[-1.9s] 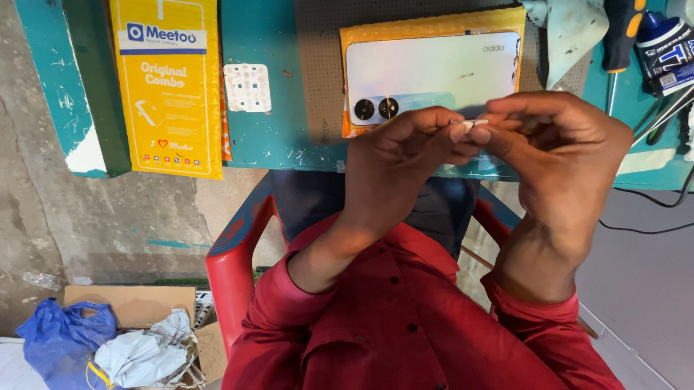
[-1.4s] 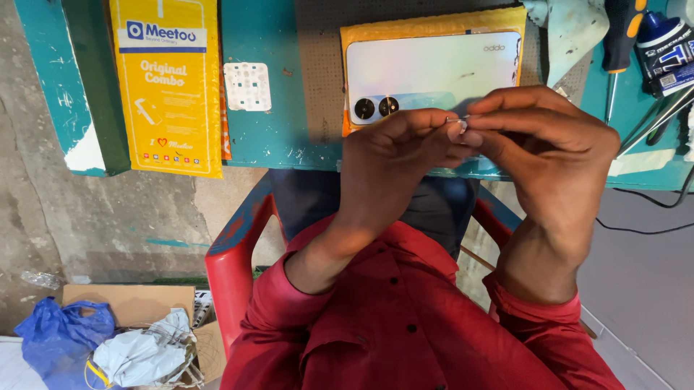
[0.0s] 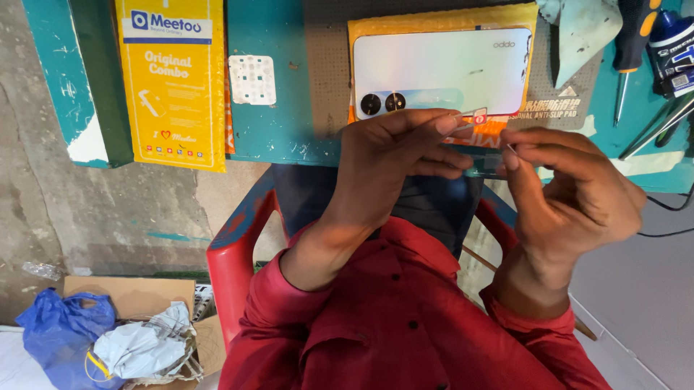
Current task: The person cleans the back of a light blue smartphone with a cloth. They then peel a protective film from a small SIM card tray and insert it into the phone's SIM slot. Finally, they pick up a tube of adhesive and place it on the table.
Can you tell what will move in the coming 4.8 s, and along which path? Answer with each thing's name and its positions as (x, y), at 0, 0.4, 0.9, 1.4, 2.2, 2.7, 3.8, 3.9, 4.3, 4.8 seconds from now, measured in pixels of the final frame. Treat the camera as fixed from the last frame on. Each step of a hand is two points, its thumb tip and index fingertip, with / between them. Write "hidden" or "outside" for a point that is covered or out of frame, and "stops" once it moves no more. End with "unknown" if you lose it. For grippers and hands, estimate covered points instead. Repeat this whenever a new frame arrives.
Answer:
small white SIM card: (511, 148) hidden hidden hidden hidden hidden (510, 133) (510, 131) (498, 132) (500, 122)
left hand: (441, 122)/(459, 115) (446, 129)/(462, 119) (446, 129)/(464, 119) (447, 128)/(464, 118) (455, 127)/(470, 120) (457, 129)/(471, 119) (445, 126)/(460, 112) (442, 129)/(456, 112) (443, 130)/(459, 121) (446, 133)/(456, 124)
right hand: (502, 142)/(523, 138) (498, 149)/(519, 143) (490, 157)/(512, 158) (524, 148)/(528, 145) (500, 135)/(511, 122) (483, 131)/(495, 115) (522, 133)/(520, 134) (522, 132)/(521, 135) (501, 137)/(510, 135) (515, 127)/(516, 104)

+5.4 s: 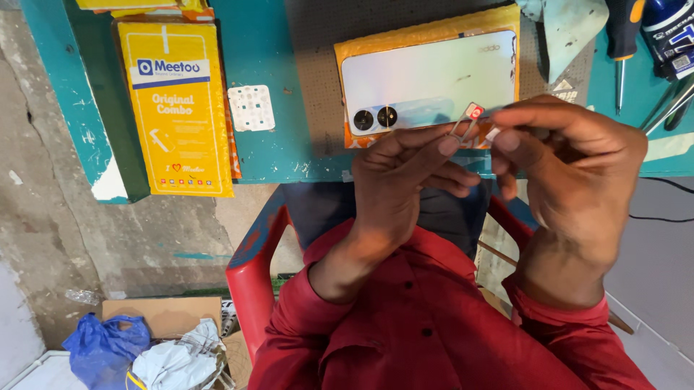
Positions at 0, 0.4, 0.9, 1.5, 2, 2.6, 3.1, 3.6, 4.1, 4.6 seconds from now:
SIM tray with red SIM card: (468, 119) (466, 120) (466, 122) (467, 119) (473, 116) (477, 118) (476, 117) (478, 118) (469, 118) (473, 135)
small white SIM card: (492, 134) (516, 128) (510, 135) (482, 130) (478, 132) (471, 134) (467, 126) (467, 126) (463, 127) (468, 143)
left hand: (439, 143)/(451, 128) (436, 144)/(447, 131) (435, 146)/(447, 133) (438, 144)/(450, 128) (444, 141)/(455, 126) (445, 141)/(454, 129) (447, 143)/(456, 132) (453, 147)/(458, 131) (443, 138)/(454, 124) (452, 158)/(462, 140)
right hand: (506, 130)/(504, 115) (532, 125)/(520, 128) (532, 126)/(526, 145) (494, 129)/(497, 112) (487, 130)/(495, 113) (484, 129)/(483, 129) (481, 123)/(500, 116) (482, 123)/(506, 115) (488, 128)/(498, 103) (479, 146)/(476, 139)

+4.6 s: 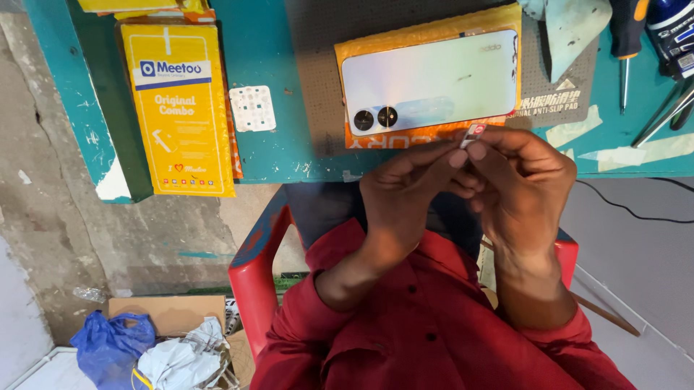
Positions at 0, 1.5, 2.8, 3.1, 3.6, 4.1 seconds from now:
SIM tray with red SIM card: (473, 135) (469, 139) (467, 140) (463, 143) (467, 157) (454, 162)
small white SIM card: (467, 143) (462, 146) (469, 146) (467, 148) (472, 162) (453, 165)
left hand: (452, 157)/(461, 140) (444, 160)/(457, 145) (460, 166)/(468, 147) (462, 170)/(464, 153) (449, 174)/(455, 149) (436, 162)/(442, 147)
right hand: (478, 146)/(475, 139) (471, 144)/(471, 135) (479, 145)/(481, 133) (475, 146)/(480, 133) (487, 161)/(485, 145) (470, 165)/(468, 148)

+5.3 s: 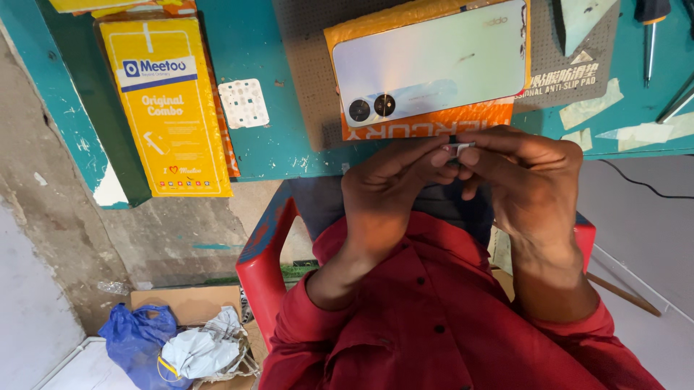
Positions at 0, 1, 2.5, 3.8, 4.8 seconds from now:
light blue Oppo smartphone: (428, 63) (436, 60) (376, 95) (379, 102) (419, 175)
SIM tray with red SIM card: (461, 147) (528, 144) (496, 154) (490, 105) (465, 105)
small white SIM card: (465, 146) (539, 144) (509, 154) (505, 105) (478, 100)
left hand: (436, 160)/(442, 136) (418, 98)/(425, 6) (397, 129)/(372, 77) (433, 161)/(420, 117) (405, 177)/(414, 145)
right hand: (473, 153)/(468, 135) (549, 145)/(549, 130) (519, 154)/(513, 143) (516, 106)/(511, 87) (489, 106)/(486, 86)

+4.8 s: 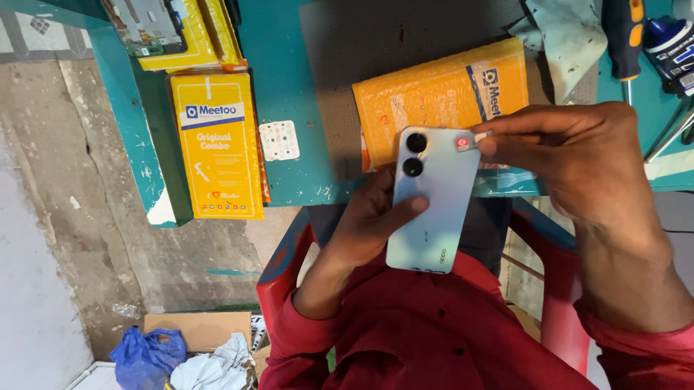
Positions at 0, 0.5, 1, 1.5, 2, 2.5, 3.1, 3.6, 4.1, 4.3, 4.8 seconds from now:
light blue Oppo smartphone: (433, 200) (394, 205) (396, 210) (397, 211) (396, 210) (397, 205) (394, 209) (374, 213) (352, 190) (344, 172) (386, 179)
SIM tray with red SIM card: (471, 141) (467, 161) (448, 177) (449, 179) (447, 176) (446, 165) (441, 166) (461, 156) (465, 155) (481, 151) (495, 163)
small white SIM card: (481, 138) (479, 160) (459, 176) (460, 177) (457, 176) (451, 164) (452, 164) (472, 154) (476, 152) (492, 150) (505, 162)
left hand: (419, 201)/(428, 174) (381, 193)/(396, 167) (381, 201)/(400, 173) (381, 203)/(399, 174) (382, 205)/(391, 170) (383, 201)/(387, 174) (381, 207)/(384, 182) (357, 188)/(379, 166) (334, 177)/(332, 129) (325, 172)/(321, 145) (408, 236)/(411, 235)
right hand: (491, 142)/(488, 126) (487, 166)/(483, 147) (468, 184)/(469, 158) (465, 181)/(466, 157) (461, 182)/(474, 149) (458, 170)/(470, 153) (460, 167)/(468, 166) (477, 153)/(486, 144) (480, 153)/(491, 143) (500, 149)/(509, 140) (515, 163)/(522, 158)

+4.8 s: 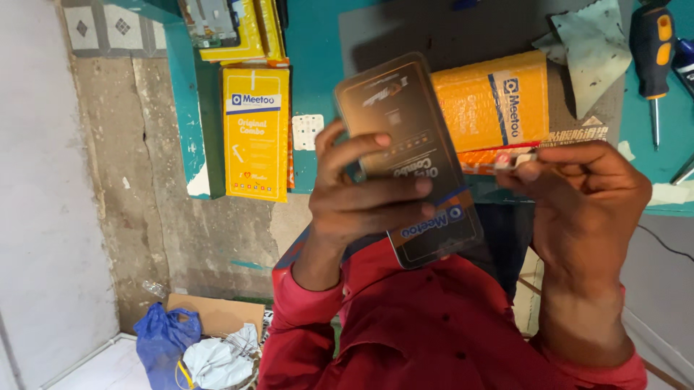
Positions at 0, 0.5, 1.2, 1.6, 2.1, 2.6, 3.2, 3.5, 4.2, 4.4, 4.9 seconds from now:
light blue Oppo smartphone: (408, 160) (385, 173) (377, 180) (373, 175) (374, 174) (372, 178) (397, 186) (418, 263) (407, 253) (398, 221) (390, 162)
SIM tray with red SIM card: (514, 160) (480, 214) (466, 232) (463, 225) hidden hidden hidden hidden hidden hidden hidden
small white SIM card: (524, 159) (492, 209) (470, 231) (465, 225) hidden hidden hidden hidden hidden hidden hidden
left hand: (423, 215)/(427, 214) (410, 233)/(414, 236) (408, 239)/(409, 249) (409, 226)/(410, 237) (412, 232)/(411, 237) (407, 230)/(407, 239) (402, 217)/(399, 223) (325, 214)/(376, 172) (374, 239)/(402, 219) (360, 213)/(386, 193) (355, 152)/(376, 140)
right hand: (533, 161)/(540, 156) (502, 215)/(508, 209) (485, 241)/(489, 220) (474, 251)/(480, 218) (458, 257)/(461, 228) (451, 261)/(467, 234) (491, 240)/(493, 212) (525, 262)/(516, 238) (472, 232)/(456, 218) (451, 198)/(444, 184) (438, 139)/(429, 131)

